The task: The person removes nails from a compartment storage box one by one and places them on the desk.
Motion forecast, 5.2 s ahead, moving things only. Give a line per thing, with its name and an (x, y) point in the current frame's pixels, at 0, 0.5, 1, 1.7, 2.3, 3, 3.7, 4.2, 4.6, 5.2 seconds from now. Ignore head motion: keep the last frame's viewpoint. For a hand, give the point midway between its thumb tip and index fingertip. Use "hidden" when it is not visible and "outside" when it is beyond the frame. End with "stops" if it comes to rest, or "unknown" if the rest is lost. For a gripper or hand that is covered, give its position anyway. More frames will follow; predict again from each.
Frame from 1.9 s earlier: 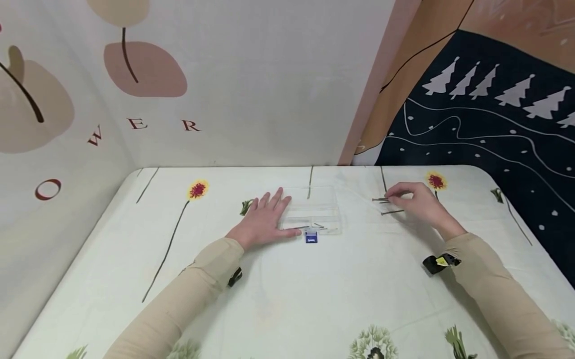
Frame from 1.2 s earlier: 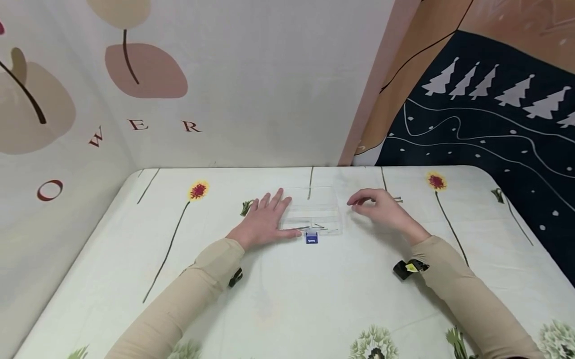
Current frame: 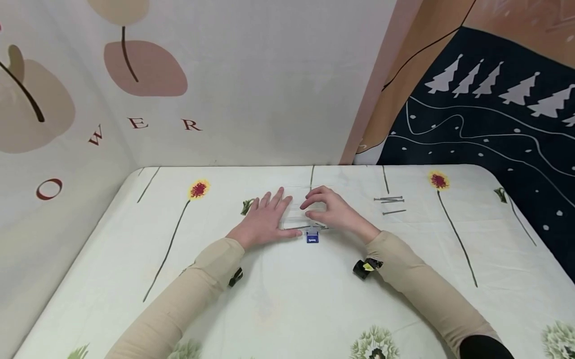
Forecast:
gray metal nail: hidden hidden hidden (295, 218) (300, 210) (321, 206) (350, 208) (372, 205) (385, 203) (388, 203)
right hand: (297, 212) (289, 219) (289, 222) (287, 220) (290, 213) (312, 208) (341, 208) (364, 206) (376, 203) (380, 202)

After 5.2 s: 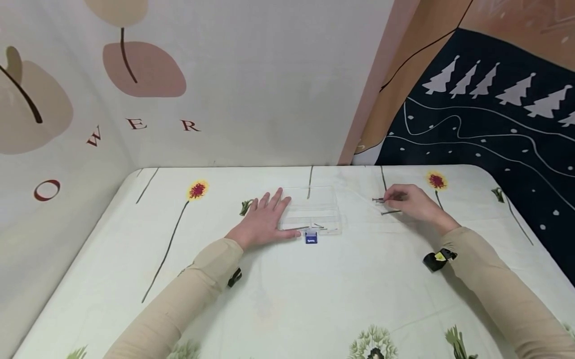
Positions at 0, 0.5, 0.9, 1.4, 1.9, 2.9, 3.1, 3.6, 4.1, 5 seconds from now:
right hand: (378, 202) (377, 202) (375, 199) (361, 198) (346, 201) (311, 215) (305, 218) (294, 224) (288, 230) (286, 236)

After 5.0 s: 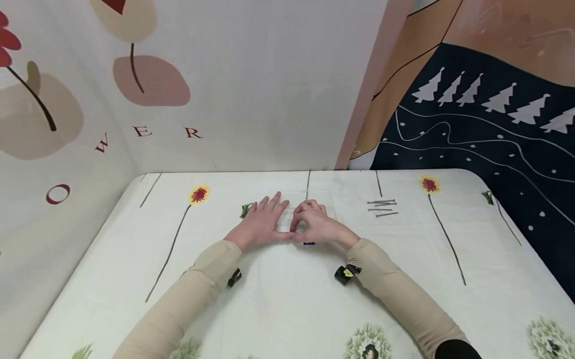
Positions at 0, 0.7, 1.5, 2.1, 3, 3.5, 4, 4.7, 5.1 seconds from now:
long gray metal nail: hidden hidden (298, 234) (296, 233) (293, 230) (312, 220) (319, 220) (344, 214) (359, 212)
right hand: (285, 237) (286, 239) (286, 238) (284, 239) (285, 230) (307, 219) (318, 219) (344, 214) (359, 210)

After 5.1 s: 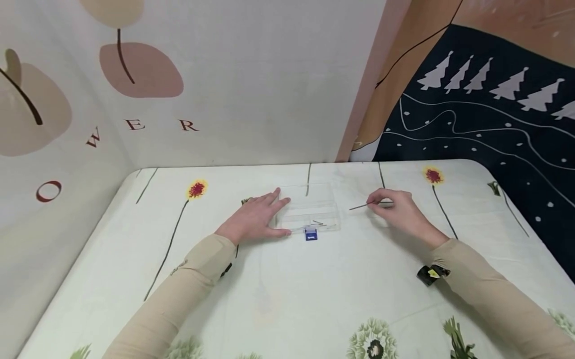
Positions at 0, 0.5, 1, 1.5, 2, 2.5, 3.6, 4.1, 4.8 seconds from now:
long gray metal nail: (362, 206) (380, 206) (397, 202) stops
right hand: (361, 205) (378, 204) (393, 202) (400, 200) (401, 194) (383, 196) (325, 209) (299, 222) (293, 233)

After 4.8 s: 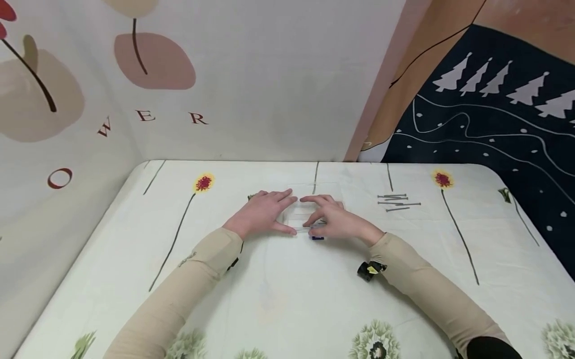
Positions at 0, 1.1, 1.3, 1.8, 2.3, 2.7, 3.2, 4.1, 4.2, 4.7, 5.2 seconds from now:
thin gray metal nail: hidden (303, 227) (307, 224) (320, 219) (342, 216) (360, 217) (375, 219) (401, 213) stops
right hand: (300, 231) (297, 229) (300, 227) (312, 220) (335, 217) (352, 218) (368, 220) (392, 215) (395, 213) (400, 211) (395, 205)

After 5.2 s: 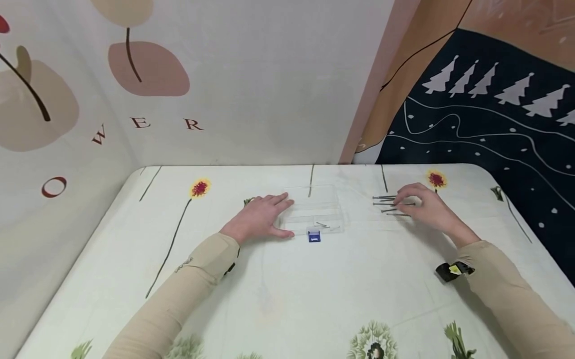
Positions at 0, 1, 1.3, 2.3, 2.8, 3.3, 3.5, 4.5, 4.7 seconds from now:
small silver nail: (321, 223) (321, 223) (321, 223) (319, 225) (322, 226) (325, 223) (326, 220) (365, 216) (372, 217)
right hand: (389, 205) (339, 214) (326, 220) (315, 227) (317, 228) (319, 224) (322, 221) (362, 217) (369, 217)

